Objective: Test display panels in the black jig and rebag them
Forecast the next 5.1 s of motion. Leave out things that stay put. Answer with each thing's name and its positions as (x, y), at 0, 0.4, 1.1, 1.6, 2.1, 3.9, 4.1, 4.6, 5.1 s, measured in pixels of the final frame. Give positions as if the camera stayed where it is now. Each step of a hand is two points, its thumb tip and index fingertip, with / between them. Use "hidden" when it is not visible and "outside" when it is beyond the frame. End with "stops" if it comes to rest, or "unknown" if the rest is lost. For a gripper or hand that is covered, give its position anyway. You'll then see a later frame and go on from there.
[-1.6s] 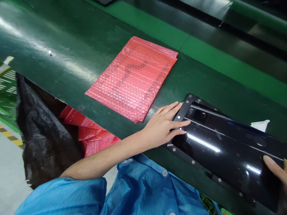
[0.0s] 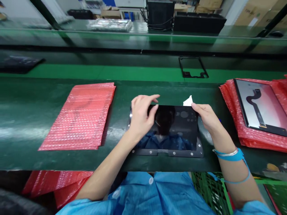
black display panel with flex cable: (165, 127) (158, 124) (79, 41) (55, 78) stops
black display panel with flex cable: hidden hidden hidden hidden hidden (85, 119) (88, 116) (87, 119) (80, 134)
thin black plastic bezel frame: (193, 67) (193, 67) (193, 67) (172, 66) (167, 85) (164, 135) stops
red bubble wrap bag: (81, 116) (81, 116) (81, 116) (81, 116) (71, 123) hidden hidden hidden hidden
left hand: (154, 104)/(157, 98) (134, 100)/(131, 112) (147, 113)/(145, 108) (144, 113)/(141, 110) (114, 98)/(113, 95) (8, 151)/outside (78, 116)/(74, 115) (78, 114)/(64, 117) (63, 132)/(58, 126)
right hand: (191, 104)/(191, 114) (192, 102)/(190, 112) (141, 62)/(144, 67) (162, 76)/(167, 71) (182, 108)/(181, 90) unknown

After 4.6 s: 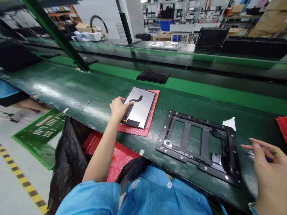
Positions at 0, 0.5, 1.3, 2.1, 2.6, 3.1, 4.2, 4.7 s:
black display panel with flex cable: (138, 107) (147, 114) (179, 128) (188, 132) (232, 131) (214, 144) (208, 145) (206, 143)
red bubble wrap bag: (147, 122) (147, 122) (147, 122) (147, 122) (125, 115) (112, 149) stops
left hand: (134, 103)/(126, 102) (140, 110)/(135, 105) (171, 124)/(165, 118) (183, 124)/(182, 118) (133, 120)/(136, 117) (110, 133)/(105, 128) (171, 135)/(174, 125) (171, 135)/(177, 130)
right hand: (254, 144)/(251, 142) (227, 146)/(227, 141) (214, 140)/(215, 144) (200, 159)/(189, 150) (261, 137)/(262, 137) (232, 139)/(239, 138) (224, 138)/(226, 135) (221, 137)/(225, 136)

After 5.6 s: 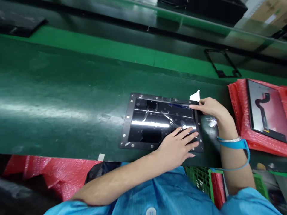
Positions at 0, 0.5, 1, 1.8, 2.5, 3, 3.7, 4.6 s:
black display panel with flex cable: (162, 123) (174, 125) (188, 121) (164, 99) (165, 75) (136, 60) (110, 46) (110, 46)
thin black plastic bezel frame: (222, 63) (222, 63) (222, 63) (222, 63) (222, 63) (222, 63) (173, 57) (163, 126)
left hand: (195, 155)/(200, 146) (178, 113)/(182, 102) (160, 95)/(160, 86) (122, 80)/(128, 85) (144, 93)/(142, 99) (131, 86)/(132, 86) (123, 84)/(127, 85) (112, 80)/(117, 83)
right hand: (187, 107)/(202, 109) (195, 101)/(200, 109) (202, 96)/(200, 110) (197, 102)/(193, 116) (197, 99)/(195, 98) unknown

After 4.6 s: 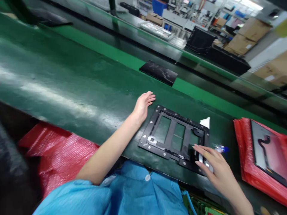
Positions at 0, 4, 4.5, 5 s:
black display panel with flex cable: (270, 150) (270, 150) (205, 139) (171, 133)
left hand: (150, 91)/(151, 93) (83, 73)/(81, 67) unknown
right hand: (198, 162)/(194, 149) (165, 189)/(151, 184) (198, 213)/(184, 198) (202, 190)/(190, 183)

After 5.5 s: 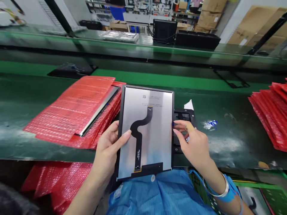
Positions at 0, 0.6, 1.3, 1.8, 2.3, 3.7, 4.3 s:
black display panel with flex cable: (146, 131) (131, 115) (162, 122) (182, 129) (175, 129) (166, 131) (166, 128)
left hand: (135, 130)/(130, 122) (126, 116)/(121, 105) (146, 121)/(150, 109) (140, 133)/(137, 116) (144, 138)/(143, 120) (141, 133)/(145, 127) (194, 154)/(195, 145)
right hand: (177, 129)/(174, 125) (208, 120)/(207, 123) (173, 142)/(167, 135) (193, 122)/(197, 119) (187, 121)/(192, 119) unknown

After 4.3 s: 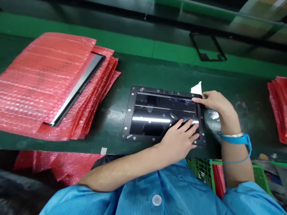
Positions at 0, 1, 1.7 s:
black display panel with flex cable: (165, 115) (169, 113) (160, 94)
left hand: (196, 146)/(197, 136) (138, 83)/(138, 84) (114, 72)/(116, 78)
right hand: (191, 101)/(204, 103) (208, 88)/(206, 104) (198, 99)/(197, 109)

